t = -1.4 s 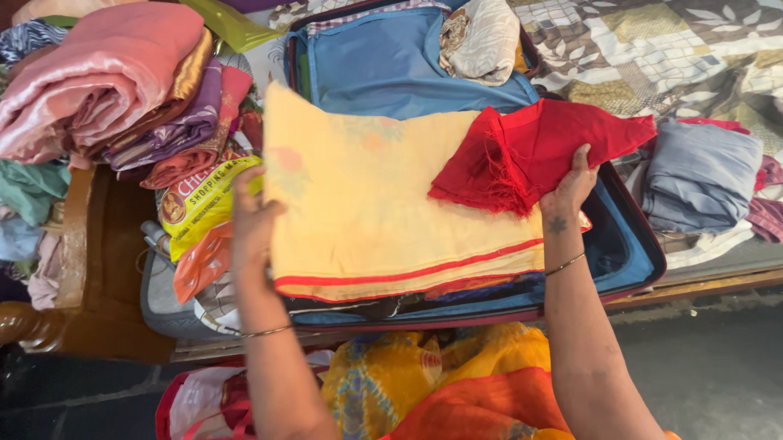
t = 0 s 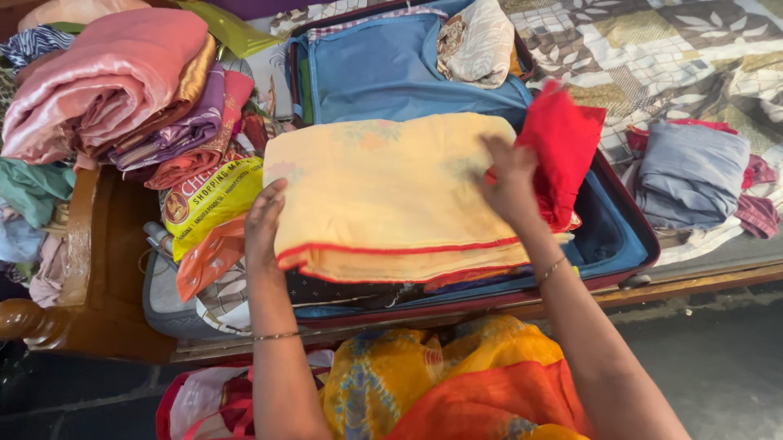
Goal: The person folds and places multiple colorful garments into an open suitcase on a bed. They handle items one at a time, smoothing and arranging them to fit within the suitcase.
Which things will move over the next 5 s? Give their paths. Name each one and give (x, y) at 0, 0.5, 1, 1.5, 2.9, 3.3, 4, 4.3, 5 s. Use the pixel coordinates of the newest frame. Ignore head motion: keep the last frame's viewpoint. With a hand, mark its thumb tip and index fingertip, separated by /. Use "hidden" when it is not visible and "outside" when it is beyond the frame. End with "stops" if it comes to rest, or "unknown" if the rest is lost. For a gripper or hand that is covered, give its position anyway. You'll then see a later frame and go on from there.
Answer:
pale yellow saree with red border: (398, 196) (415, 166) (425, 100) (402, 162) (397, 215) (392, 216) (395, 213) (389, 220) (400, 219)
red blouse cloth: (560, 153) (548, 165) (633, 92) hidden (555, 161) stops
left hand: (284, 194)/(283, 178) (302, 123)/(298, 99) (254, 101)/(237, 63) (197, 138)/(179, 164) (329, 304)/(304, 267) (334, 321)/(315, 284) (267, 310)/(262, 270) (275, 341)/(286, 301) (348, 329)/(335, 284)
right hand: (469, 175)/(481, 134) (483, 240)/(482, 187) (567, 85)/(562, 53) (507, 25)/outside (524, 223)/(521, 196) (526, 259)/(504, 213) (546, 193)/(515, 178) (538, 245)/(508, 227) (552, 218)/(520, 202)

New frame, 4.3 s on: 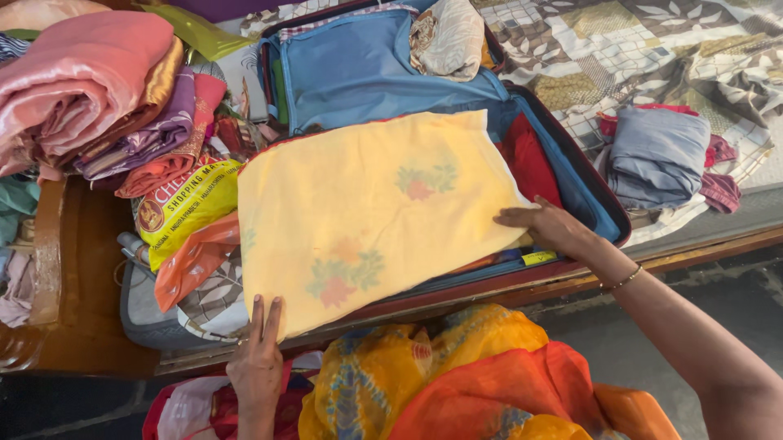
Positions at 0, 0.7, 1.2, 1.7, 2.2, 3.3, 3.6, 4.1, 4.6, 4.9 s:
pale yellow saree with red border: (377, 214) (387, 213) (392, 219) (394, 230) (394, 225) (397, 210) (394, 216) (384, 219) (370, 223) (369, 224)
left hand: (267, 341)/(276, 300) (340, 324)/(325, 280) (396, 181)/(371, 158) (402, 190)/(376, 167) (405, 189)/(378, 164) (475, 190)/(457, 164) (450, 157)/(437, 135) (444, 177)/(432, 152) (493, 330)/(498, 310) (453, 215)/(450, 199)
right hand: (524, 233)/(494, 217) (536, 206)/(505, 192) (397, 170)/(400, 146) (457, 152)/(466, 141) (503, 158)/(505, 167) (509, 162)/(516, 157) (501, 175)/(499, 140) (476, 169)/(472, 135) (389, 237)/(404, 201) (384, 258)/(382, 224)

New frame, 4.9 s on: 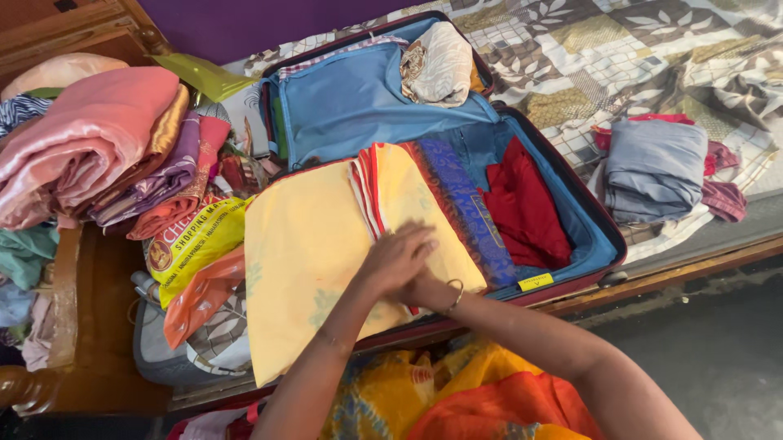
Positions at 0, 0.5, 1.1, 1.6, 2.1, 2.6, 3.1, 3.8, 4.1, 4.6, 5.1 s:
pale yellow saree with red border: (355, 254) (360, 250) (354, 250) (345, 256) (339, 255) (337, 254) (339, 254) (341, 263) stops
red blouse cloth: (524, 210) (524, 210) (524, 210) (524, 210) (516, 206) (518, 203) (526, 154) (398, 211) (406, 209) (403, 211) (392, 214)
left hand: (435, 244)/(433, 227) (378, 176)/(365, 161) (387, 205)/(365, 178) (387, 223)/(363, 195) (395, 227)/(361, 193) (402, 230)/(376, 195) (404, 224)/(347, 191) (383, 221)/(367, 204) (374, 219)/(365, 204) (374, 218)/(366, 212) (385, 226)/(364, 205)
right hand: (372, 286)/(370, 253) (374, 305)/(376, 258) (366, 314)/(370, 260) (460, 215)/(448, 197) (524, 212)/(542, 196) (531, 209)/(545, 183) (537, 161)/(551, 144) (405, 217)/(407, 180) (416, 216)/(415, 182) (418, 215)/(425, 187) (388, 205)/(379, 175)

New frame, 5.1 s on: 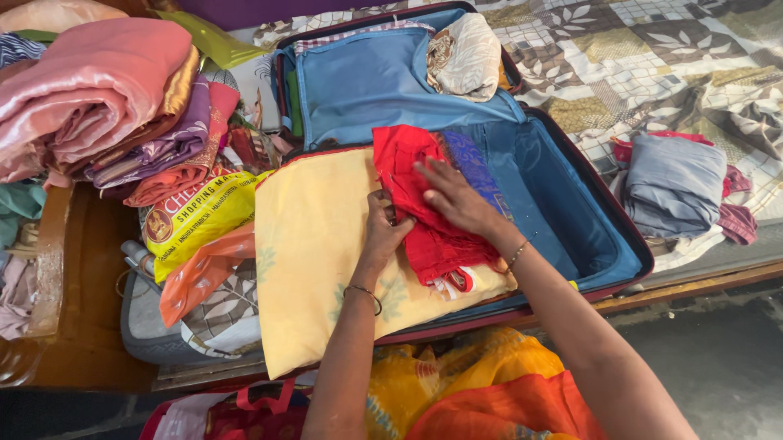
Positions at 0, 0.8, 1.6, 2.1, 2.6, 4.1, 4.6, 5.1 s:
pale yellow saree with red border: (367, 254) (367, 254) (367, 254) (360, 251) (354, 254) (425, 207) (419, 210) (414, 219)
red blouse cloth: (428, 205) (427, 208) (426, 209) (426, 209) (423, 211) (478, 207) (512, 254) hidden
left hand: (414, 217)/(392, 194) (382, 213)/(374, 211) (363, 210)/(362, 214) (271, 256)/(254, 256) (253, 278)/(255, 275) (462, 195)/(442, 174) (515, 255)/(489, 218) (516, 285)/(512, 248)
right hand: (426, 196)/(417, 164) (396, 239)/(392, 196) (394, 241)/(390, 195) (398, 228)/(385, 201) (375, 267)/(355, 242) (425, 311)/(415, 301) (408, 208)/(395, 173) (378, 200)/(372, 169)

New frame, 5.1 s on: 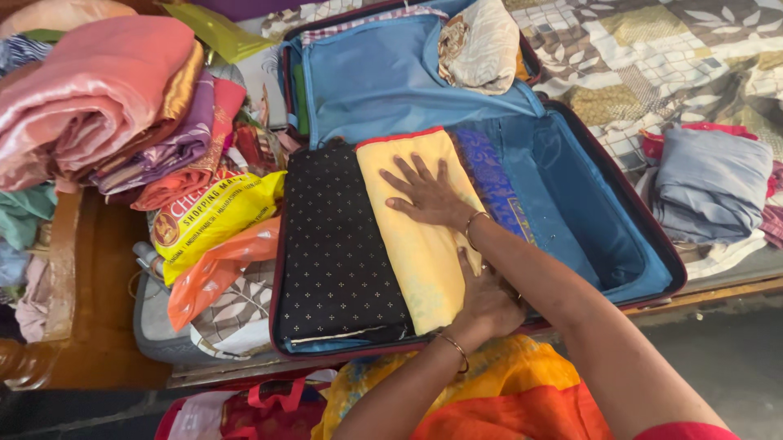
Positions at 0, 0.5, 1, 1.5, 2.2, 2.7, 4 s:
pale yellow saree with red border: (425, 226) (427, 231) (438, 231) (447, 212) (457, 210) (454, 228) (448, 211)
left hand: (533, 294)/(529, 255) (541, 322)/(532, 288) (402, 244)/(379, 229) (413, 222)/(384, 211) (453, 196)/(428, 169) (478, 168)/(462, 148) (481, 180)/(461, 154)
right hand: (388, 205)/(382, 172) (394, 202)/(387, 174) (439, 203)/(447, 169) (463, 189)/(478, 153) (472, 195)/(487, 168) (466, 209)/(493, 175) (459, 271)/(464, 226)

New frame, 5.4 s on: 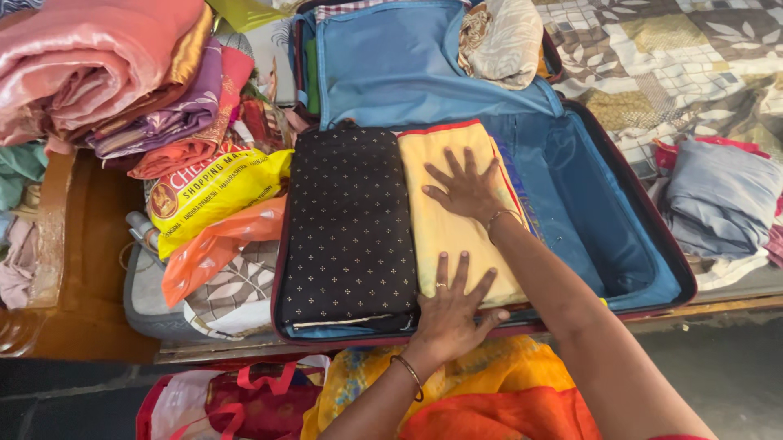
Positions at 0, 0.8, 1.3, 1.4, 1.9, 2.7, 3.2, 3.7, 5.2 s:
left hand: (506, 318)/(493, 272) (536, 262)/(510, 224) (524, 255)/(503, 217) (521, 256)/(502, 219) (523, 256)/(504, 221) (523, 258)/(504, 221) (522, 258)/(504, 222) (523, 258)/(503, 221) (510, 218)/(491, 209)
right hand: (426, 192)/(427, 166) (535, 173)/(516, 200) (509, 185)/(500, 192) (506, 189)/(500, 194) (556, 218)/(558, 209) (557, 237)/(554, 235) (571, 220)/(566, 213) (573, 219)/(568, 216) (519, 127)/(520, 126)

